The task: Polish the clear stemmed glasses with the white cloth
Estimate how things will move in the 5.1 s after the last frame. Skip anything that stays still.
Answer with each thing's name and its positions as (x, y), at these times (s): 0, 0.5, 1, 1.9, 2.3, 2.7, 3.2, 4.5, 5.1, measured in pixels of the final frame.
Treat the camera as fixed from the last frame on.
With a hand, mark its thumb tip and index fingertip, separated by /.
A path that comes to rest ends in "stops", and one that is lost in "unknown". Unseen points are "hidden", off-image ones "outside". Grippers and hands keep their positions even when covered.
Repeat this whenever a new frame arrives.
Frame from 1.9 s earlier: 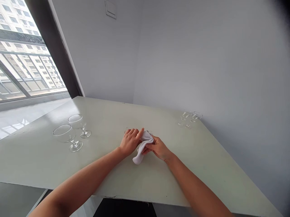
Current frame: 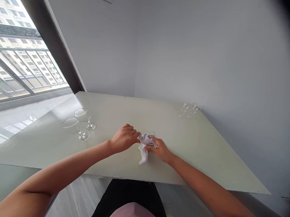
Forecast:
white cloth: (145, 146) (148, 145) (155, 134) (154, 130) (154, 128) (151, 133) (149, 134) (146, 147) (138, 159)
clear stemmed glass: (143, 138) (148, 135) (146, 137) (149, 128) (149, 121) (152, 121) (138, 123) (132, 119) (138, 121)
left hand: (141, 141)/(138, 138) (143, 138)/(144, 131) (144, 139)/(140, 147) (144, 134)/(146, 127) (147, 126)/(146, 116) (150, 127)/(148, 116) (140, 118)/(136, 116) (134, 116)/(126, 110) (145, 125)/(137, 114)
right hand: (146, 146)/(148, 147) (150, 138)/(150, 138) (159, 139)/(151, 141) unknown

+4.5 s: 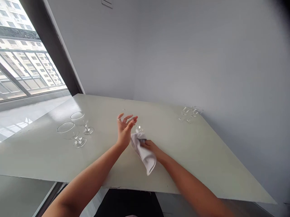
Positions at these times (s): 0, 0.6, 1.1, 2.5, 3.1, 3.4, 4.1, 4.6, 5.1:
white cloth: (145, 153) (137, 166) (137, 166) (147, 149) (148, 137) (147, 139) (145, 143) (143, 146) (140, 148)
clear stemmed glass: (131, 125) (137, 126) (174, 115) (176, 112) stops
clear stemmed glass: (71, 134) (71, 134) (71, 134) (71, 134) (87, 132) (129, 123) (138, 131) stops
left hand: (133, 120)/(125, 114) (145, 130)/(136, 118) (140, 129)/(136, 123) (73, 143)/(56, 143) (97, 133)/(90, 129) (131, 129)/(127, 119) (139, 136)/(138, 125) (139, 137)/(142, 127) (138, 135)/(142, 129)
right hand: (140, 145)/(144, 147) (141, 134)/(140, 133) (170, 118)/(169, 121) (135, 145)/(142, 145) (152, 132)/(154, 135) unknown

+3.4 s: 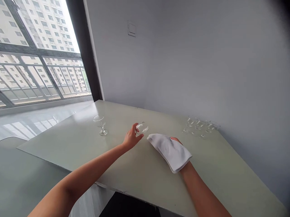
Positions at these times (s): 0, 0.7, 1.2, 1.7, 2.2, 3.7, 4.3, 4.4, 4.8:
white cloth: (156, 147) (154, 151) (152, 153) (148, 155) (151, 153) (153, 153) (151, 147) (160, 141) (151, 139)
clear stemmed glass: (141, 129) (149, 137) (150, 139) (149, 139) (148, 145) (151, 138) (143, 145) (138, 141) (144, 140)
left hand: (141, 135)/(139, 125) (149, 143)/(149, 132) (149, 144)/(152, 135) (148, 142)/(152, 136) (147, 154)/(151, 144) (147, 142)/(153, 135) (142, 144)/(137, 151) (140, 140)/(139, 144) (145, 145)/(144, 141)

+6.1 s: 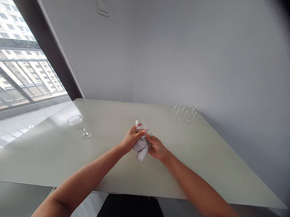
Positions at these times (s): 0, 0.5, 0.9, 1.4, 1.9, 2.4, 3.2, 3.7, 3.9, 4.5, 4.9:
white cloth: (142, 148) (145, 130) (135, 143) (143, 134) (142, 136) (142, 141) (149, 135) (150, 130) (138, 141) (147, 139) (147, 140)
clear stemmed glass: (141, 129) (132, 129) (129, 131) (128, 128) (128, 130) (132, 132) (138, 135) (128, 126) (125, 121) (162, 113) (166, 112)
left hand: (145, 130)/(143, 124) (135, 128)/(131, 126) (136, 128)/(133, 127) (131, 125)/(135, 125) (136, 133)/(127, 122) (140, 138)/(130, 125) (144, 144)/(141, 128) (136, 131)/(128, 119) (134, 127)/(126, 115) (146, 147)/(146, 133) (145, 143)/(145, 135)
right hand: (147, 133)/(141, 136) (145, 137)/(143, 136) (139, 148)/(132, 148) (146, 137)/(145, 134) (147, 132)/(143, 132) (144, 134)/(143, 136) (149, 135)/(146, 131) (152, 132)/(150, 129) (149, 131)/(146, 128) (159, 115)/(158, 114) (163, 114)/(163, 114)

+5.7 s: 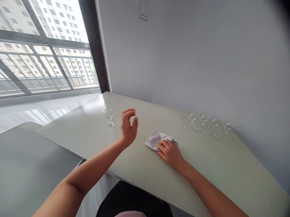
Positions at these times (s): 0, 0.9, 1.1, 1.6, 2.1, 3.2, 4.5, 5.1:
white cloth: (158, 141) (175, 126) (165, 131) (158, 129) (156, 130) (165, 138) (160, 130) (158, 133)
clear stemmed glass: (109, 116) (151, 114) (155, 121) (154, 124) (156, 123) (161, 132) (159, 125) (155, 129)
left hand: (135, 119)/(134, 114) (152, 120)/(145, 109) (157, 127)/(151, 115) (156, 129)/(152, 118) (155, 127)/(154, 118) (161, 140)/(164, 131) (154, 129)/(158, 121) (155, 130)/(154, 132)
right hand: (157, 152)/(156, 146) (183, 120)/(181, 123) (168, 122)/(167, 116) (161, 130)/(156, 128) (155, 130)/(153, 122) (166, 141)/(166, 143) (158, 131)/(154, 130) (158, 137)/(155, 135)

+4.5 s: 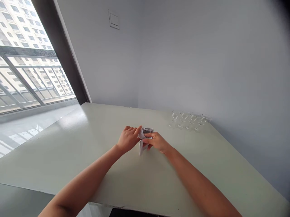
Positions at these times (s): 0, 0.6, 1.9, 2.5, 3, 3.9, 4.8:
white cloth: (144, 139) (143, 142) (153, 146) (155, 147) (167, 131) (159, 139) (156, 147)
clear stemmed glass: (144, 133) (140, 138) (149, 141) (151, 143) (147, 131) (154, 139) (150, 137)
left hand: (140, 137)/(142, 128) (141, 138)/(140, 140) (147, 144)/(148, 142) (150, 147)/(143, 148) (141, 138)/(138, 142) (149, 144)/(148, 133) (149, 142)/(152, 133)
right hand: (143, 140)/(139, 139) (144, 146)/(141, 143) (154, 148)/(151, 145) (157, 152)/(150, 147) (164, 139)/(161, 132) (164, 137)/(165, 136) (157, 145)/(155, 147)

